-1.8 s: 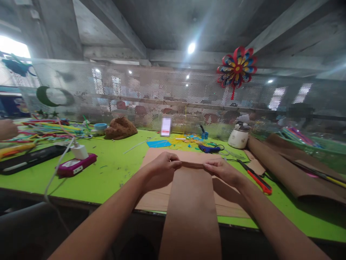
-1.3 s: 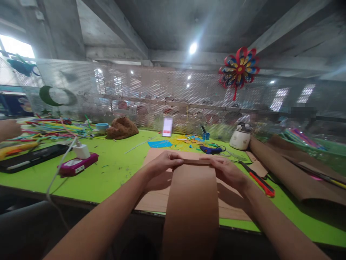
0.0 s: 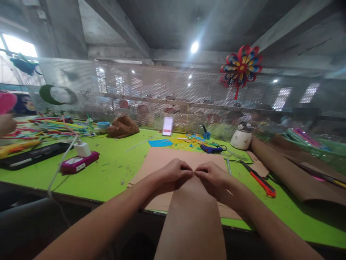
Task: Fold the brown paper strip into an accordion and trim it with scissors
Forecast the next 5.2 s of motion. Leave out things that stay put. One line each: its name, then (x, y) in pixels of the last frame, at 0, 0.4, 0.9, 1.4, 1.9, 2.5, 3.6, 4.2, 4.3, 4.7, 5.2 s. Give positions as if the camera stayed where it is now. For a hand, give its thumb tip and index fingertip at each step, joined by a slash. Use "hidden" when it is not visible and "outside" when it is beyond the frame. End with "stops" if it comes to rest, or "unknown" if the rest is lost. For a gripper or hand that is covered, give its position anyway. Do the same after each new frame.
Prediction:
brown paper strip: (192, 219) (191, 222) (194, 223) (194, 224) (196, 226) (195, 226) (192, 216) (190, 218) (189, 217) (193, 217) (198, 216)
left hand: (193, 174)/(193, 177) (187, 175)/(187, 175) (188, 174)/(189, 174) (182, 176)/(188, 178) (179, 180)/(188, 180) (186, 180)/(190, 179) (195, 169)/(188, 175) (195, 174)/(187, 178) (195, 173)/(188, 178) (199, 171)/(192, 178) (199, 171)/(197, 176)
right hand: (194, 175)/(197, 181) (193, 175)/(193, 177) (191, 174)/(190, 177) (195, 175)/(194, 178) (198, 179)/(196, 182) (204, 179)/(204, 182) (201, 177)/(197, 177) (204, 168)/(210, 180) (203, 171)/(209, 181) (205, 169)/(206, 178) (205, 171)/(205, 181)

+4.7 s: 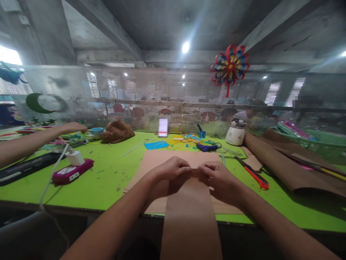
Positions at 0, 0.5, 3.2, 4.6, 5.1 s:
brown paper strip: (190, 217) (195, 215) (224, 213) (201, 224) (200, 224)
left hand: (194, 171)/(188, 178) (194, 170)/(193, 176) (198, 184)/(200, 187) (189, 176)/(189, 177) (188, 176)/(188, 177)

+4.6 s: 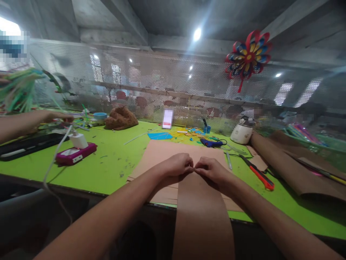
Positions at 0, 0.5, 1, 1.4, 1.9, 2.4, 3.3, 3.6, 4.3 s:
brown paper strip: (202, 217) (201, 216) (201, 221) (200, 226) (203, 226) (202, 223) (209, 220) (208, 217) (197, 216)
left hand: (193, 170)/(193, 171) (192, 170)/(191, 171) (189, 169)/(191, 171) (186, 169)/(191, 172) (188, 168)/(189, 172) (189, 173)/(188, 176) (196, 168)/(187, 176) (198, 171)/(193, 174) (195, 170)/(191, 175)
right hand: (196, 171)/(196, 173) (202, 172)/(204, 174) (206, 172)/(207, 177) (210, 174)/(210, 177) (210, 173)/(212, 175) (212, 178)/(212, 181) (211, 174)/(205, 175) (212, 171)/(205, 169) (199, 168)/(202, 176)

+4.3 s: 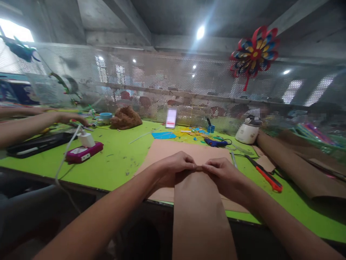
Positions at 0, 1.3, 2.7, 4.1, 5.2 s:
brown paper strip: (201, 215) (198, 221) (196, 219) (208, 212) (204, 222)
left hand: (199, 169)/(194, 174) (202, 174)/(191, 178) (197, 171)/(185, 173) (201, 179)/(202, 181) (193, 172)/(193, 172)
right hand: (202, 167)/(206, 175) (202, 175)/(205, 182) (204, 173)/(213, 181) (215, 181)/(209, 179) (198, 173)/(200, 176)

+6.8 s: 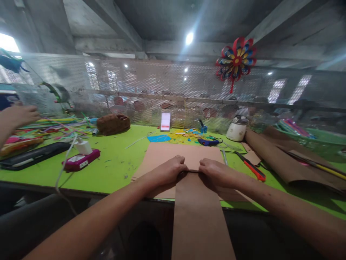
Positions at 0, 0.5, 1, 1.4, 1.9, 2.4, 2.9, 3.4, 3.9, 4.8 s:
brown paper strip: (199, 216) (200, 216) (197, 203) (203, 202) (214, 208) (212, 204) (207, 199) (203, 200) (200, 204) (201, 205)
right hand: (203, 174)/(204, 177) (206, 178)/(204, 179) (206, 170)/(202, 172) (202, 164)/(199, 165) (201, 162)/(200, 164) (200, 155)/(200, 158) (201, 157)/(196, 152) (195, 157)/(199, 162) (197, 160)/(202, 165) (199, 163)/(203, 170)

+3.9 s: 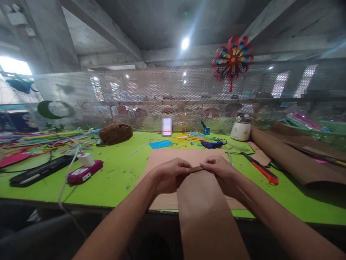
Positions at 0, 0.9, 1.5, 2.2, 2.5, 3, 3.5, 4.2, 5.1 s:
brown paper strip: (207, 214) (207, 216) (195, 215) (189, 216) (189, 215) (192, 215) (191, 216) (196, 215) (226, 211)
left hand: (195, 173)/(194, 178) (191, 173)/(183, 179) (194, 173)/(191, 177) (194, 175)/(190, 178) (195, 176)/(190, 178) (191, 176)/(188, 178) (183, 174)/(181, 176) (181, 165)/(177, 166) unknown
right hand: (200, 166)/(206, 170) (201, 169)/(207, 176) (196, 171)/(197, 178) (196, 175)/(203, 181) (195, 177)/(202, 181) (197, 176)/(201, 181) (201, 173)/(210, 179) (207, 161)/(213, 168) (203, 167)/(201, 170)

